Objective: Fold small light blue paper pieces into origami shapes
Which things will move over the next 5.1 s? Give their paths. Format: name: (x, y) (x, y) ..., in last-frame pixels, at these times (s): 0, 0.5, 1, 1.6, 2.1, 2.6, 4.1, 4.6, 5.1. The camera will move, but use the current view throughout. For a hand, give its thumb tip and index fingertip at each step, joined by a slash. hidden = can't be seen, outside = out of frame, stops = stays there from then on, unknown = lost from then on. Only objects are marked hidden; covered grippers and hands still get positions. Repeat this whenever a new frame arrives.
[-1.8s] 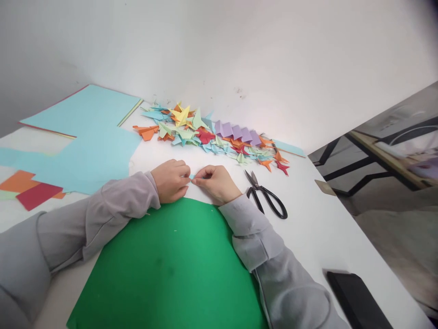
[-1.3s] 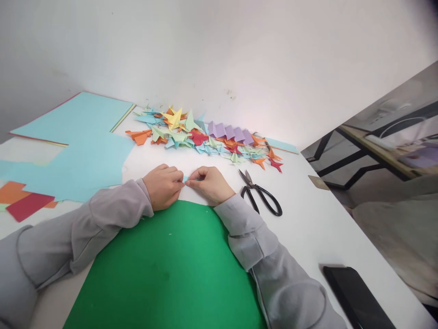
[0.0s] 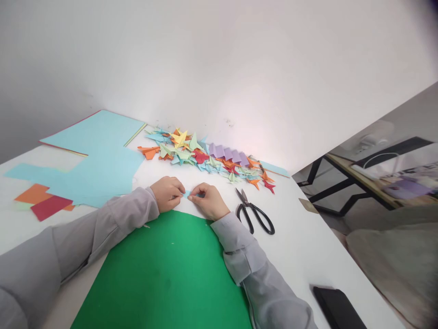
light blue paper airplane: (187, 195) (187, 193) (188, 193) (185, 197) (191, 189) (190, 179) (187, 185) (212, 179) (216, 189)
left hand: (180, 196)/(182, 201) (181, 194)/(186, 189) (183, 191)/(186, 191) (183, 194)/(184, 197) (184, 186)/(183, 187) (183, 177)/(174, 164) (188, 193)/(189, 181) (186, 189)/(187, 185) (189, 193)/(190, 193)
right hand: (190, 197)/(191, 197) (196, 198)/(190, 193) (194, 195)/(188, 192) (187, 197)/(183, 198) (195, 190)/(193, 184) (203, 187)/(203, 180) (195, 188)/(192, 188) (212, 183)/(210, 189) (217, 189)/(216, 197)

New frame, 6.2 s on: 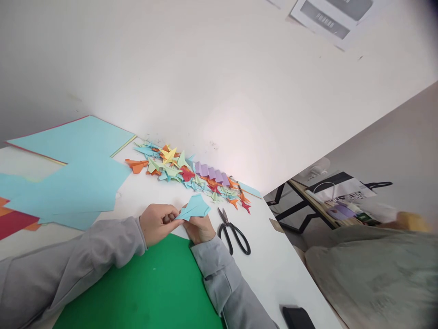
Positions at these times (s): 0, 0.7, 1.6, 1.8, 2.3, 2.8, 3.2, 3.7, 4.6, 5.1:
light blue paper airplane: (194, 208) (189, 216) (176, 240) (177, 241) (186, 230) (189, 226) (195, 211) (191, 217) (192, 207) (194, 207)
left hand: (182, 220)/(178, 222) (179, 211)/(175, 217) (181, 231)/(185, 223) (181, 227)/(181, 226) (180, 219)/(184, 212) (175, 218)/(185, 206) (185, 213)/(178, 221) (186, 222)/(176, 227) (181, 216)/(176, 226) (179, 217)/(176, 227)
right hand: (186, 217)/(191, 209) (188, 225)/(185, 222) (182, 249)/(181, 245) (181, 249)/(182, 246) (188, 240)/(185, 240) (191, 235)/(188, 234) (189, 218)/(190, 214) (187, 227)/(185, 216) (186, 217)/(186, 210) (179, 211)/(179, 213)

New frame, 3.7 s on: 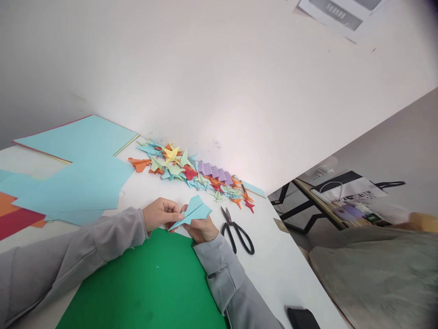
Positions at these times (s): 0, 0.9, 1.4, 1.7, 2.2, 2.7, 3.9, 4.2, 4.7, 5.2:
light blue paper airplane: (193, 212) (194, 202) (195, 203) (196, 201) (198, 203) (201, 204) stops
left hand: (188, 217)/(177, 222) (183, 211)/(178, 222) (181, 212)/(178, 223) (183, 218)/(182, 221) (184, 216)/(180, 222) (185, 213)/(183, 224) (178, 216)/(177, 228) (180, 214)/(179, 222) stops
right hand: (188, 222)/(186, 211) (187, 212)/(188, 205) (181, 206)/(181, 208) (185, 204)/(185, 207) (182, 206)/(183, 210) (188, 205)/(189, 208) stops

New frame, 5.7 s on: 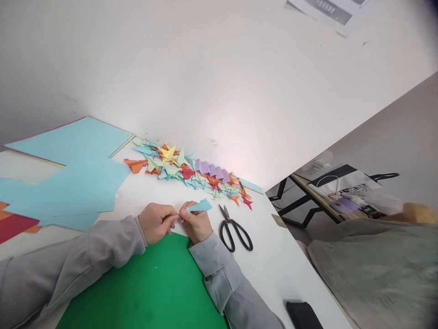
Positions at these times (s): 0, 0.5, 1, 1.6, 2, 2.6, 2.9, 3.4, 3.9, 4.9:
light blue paper airplane: (198, 207) (195, 202) (187, 195) (191, 201) (193, 201) (197, 207) (197, 206) (195, 204) (195, 204) (185, 200)
left hand: (176, 216)/(176, 225) (179, 215)/(182, 208) (177, 207)/(177, 204) (176, 209)/(183, 210) (180, 215)/(185, 213) (175, 211)/(182, 213) (174, 208)/(181, 209) (174, 206)/(179, 208) (173, 205)/(177, 206) (166, 194)/(168, 192)
right hand: (181, 211)/(184, 214) (182, 206)/(180, 210) (186, 203)/(185, 210) (180, 208)/(181, 209) (188, 207)/(190, 209) (188, 212)/(195, 205) (188, 210)/(194, 203) (189, 208)/(192, 204) (189, 208)/(194, 205) (187, 203)/(190, 206)

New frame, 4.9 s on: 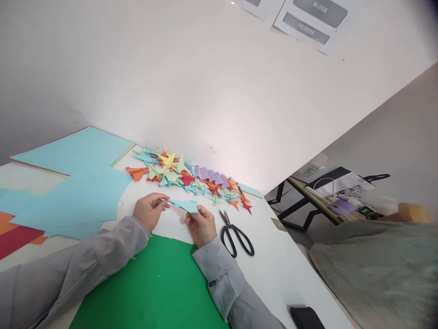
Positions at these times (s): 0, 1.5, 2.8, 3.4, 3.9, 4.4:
light blue paper airplane: (186, 207) (198, 183) stops
light blue square paper sheet: (96, 194) (96, 194) (91, 197) (122, 199) (168, 209) (172, 203)
left hand: (168, 201)/(169, 198) (166, 198)/(164, 192) (109, 179)/(102, 168) (129, 188)/(125, 181) (163, 201)/(160, 174) (162, 200)/(162, 193)
right hand: (189, 210)/(191, 212) (194, 195)/(194, 192) (191, 210)/(183, 212) (181, 210)/(175, 209) (186, 206)/(188, 197) (193, 216)/(187, 195)

